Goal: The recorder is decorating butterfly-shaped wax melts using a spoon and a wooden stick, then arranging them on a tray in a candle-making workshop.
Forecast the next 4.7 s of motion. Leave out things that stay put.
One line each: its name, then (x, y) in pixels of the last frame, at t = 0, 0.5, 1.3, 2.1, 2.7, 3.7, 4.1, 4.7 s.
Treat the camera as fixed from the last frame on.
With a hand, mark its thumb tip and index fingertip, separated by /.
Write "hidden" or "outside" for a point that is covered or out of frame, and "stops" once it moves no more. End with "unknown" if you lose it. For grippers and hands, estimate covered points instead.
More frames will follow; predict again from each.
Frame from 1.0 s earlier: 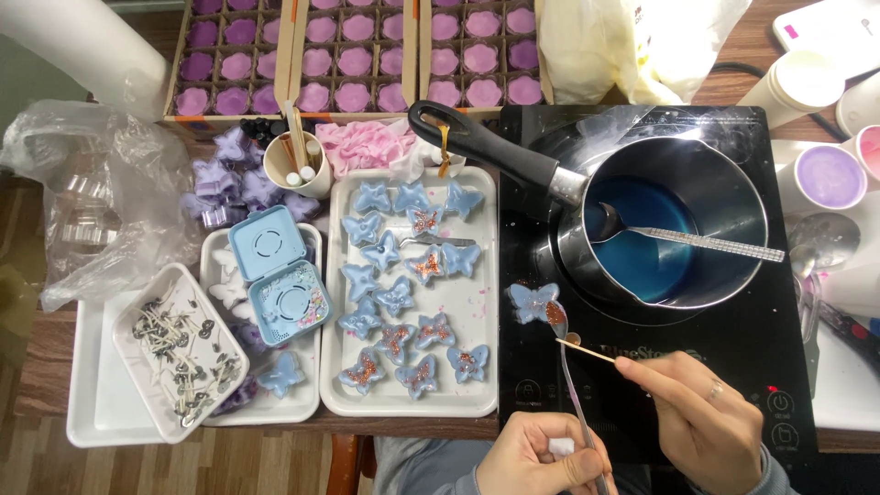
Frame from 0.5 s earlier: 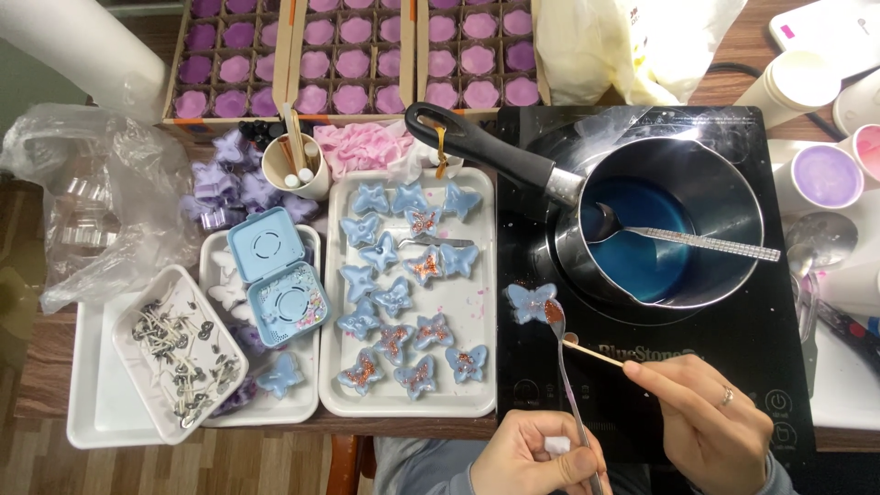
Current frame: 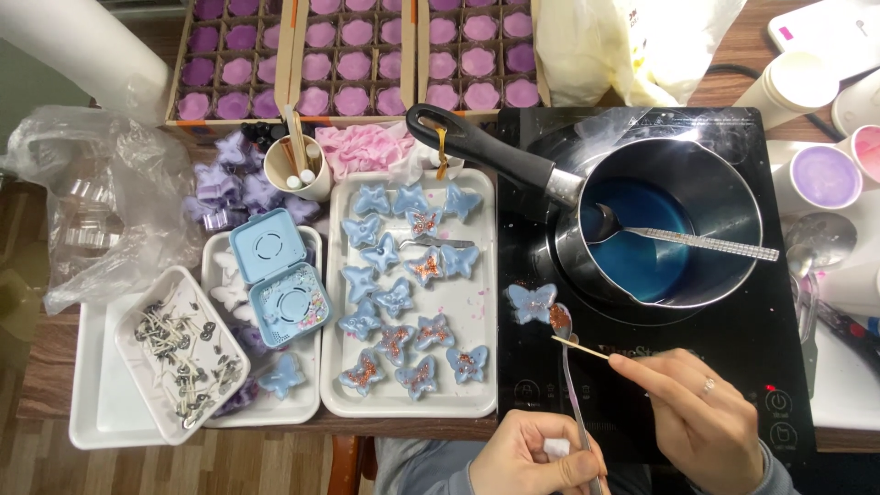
long metal spoon with glitter: (572, 393) (552, 381) (538, 376) (540, 375) (542, 377) (541, 383) (545, 386) (549, 384)
flat wooden stick: (606, 357) (613, 353) (575, 336) (582, 316) (578, 322) (588, 358) (594, 351) (590, 345)
left hand: (594, 457)/(591, 468) (565, 446)/(566, 454) (549, 421)/(555, 440) (549, 424)/(558, 441) (551, 425)/(557, 443) (553, 434)/(553, 451) (555, 437)/(557, 456) (558, 439)/(557, 457)
right hand: (647, 371)/(623, 352) (641, 366)/(629, 350) (611, 352)/(591, 333) (618, 336)/(602, 314) (616, 345)/(595, 319) (624, 369)/(604, 359) (625, 363)/(610, 349) (622, 361)/(605, 345)

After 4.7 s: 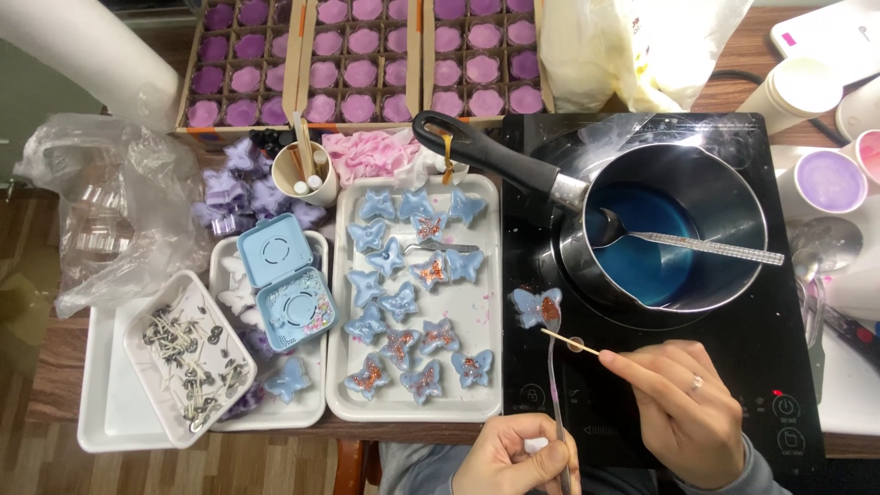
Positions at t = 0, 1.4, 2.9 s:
long metal spoon with glitter: (554, 391) (673, 354) (618, 357)
flat wooden stick: (595, 352) (641, 358) (592, 364)
blue butterfly wax melt: (536, 307) (536, 307) (469, 301)
left hand: (564, 446)/(563, 464) (538, 334)/(508, 278) (470, 321)/(446, 280)
right hand: (628, 368)/(611, 352) (671, 379)/(649, 395) (614, 379)/(602, 394)

